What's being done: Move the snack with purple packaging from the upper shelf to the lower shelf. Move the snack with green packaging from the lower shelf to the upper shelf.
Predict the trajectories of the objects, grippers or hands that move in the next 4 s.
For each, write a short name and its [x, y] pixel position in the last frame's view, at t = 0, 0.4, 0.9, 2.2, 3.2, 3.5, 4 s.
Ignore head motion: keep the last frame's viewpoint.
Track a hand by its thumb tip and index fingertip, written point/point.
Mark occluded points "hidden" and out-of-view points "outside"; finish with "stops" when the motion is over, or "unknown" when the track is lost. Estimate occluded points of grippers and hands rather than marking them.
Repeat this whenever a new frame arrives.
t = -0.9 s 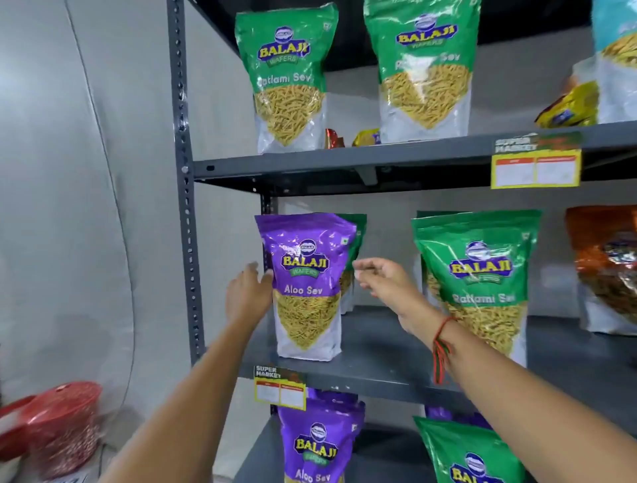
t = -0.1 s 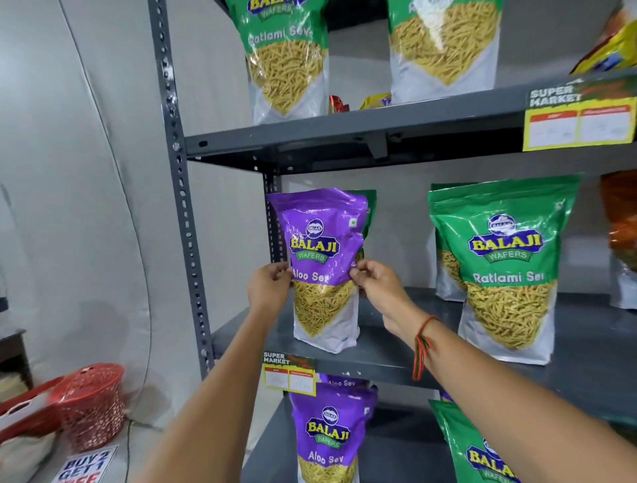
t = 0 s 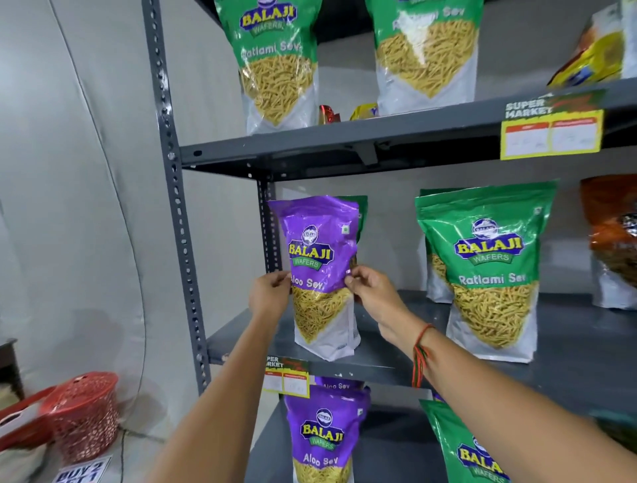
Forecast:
purple Balaji Aloo Sev snack pouch: [320, 277] [340, 298] [377, 459] [387, 471] stops
green Balaji Ratlami Sev snack pouch: [472, 454] [472, 454] [472, 454] [472, 454] outside outside [386, 298]
left hand: [290, 276]/[297, 276] [295, 305]/[302, 307] [326, 468]/outside outside outside outside [344, 299]/[346, 304]
right hand: [345, 279]/[341, 282] [384, 300]/[384, 299] [430, 453]/[432, 452] outside outside outside [449, 313]/[451, 314]

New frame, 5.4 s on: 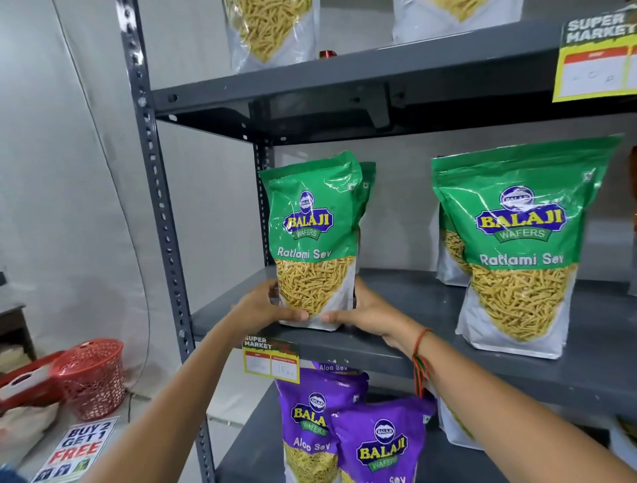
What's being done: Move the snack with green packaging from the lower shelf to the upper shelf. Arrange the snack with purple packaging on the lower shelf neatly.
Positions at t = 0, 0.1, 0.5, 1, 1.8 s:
purple Balaji Aloo Sev snack pouch: [383, 454] [383, 454] [383, 454] [383, 454] [438, 470]
left hand: [310, 318]/[294, 290] [307, 317]/[293, 289] [304, 306]/[263, 270] outside/[325, 482] outside
right hand: [317, 321]/[331, 276] [315, 320]/[329, 274] [325, 307]/[351, 262] outside/[417, 470] outside

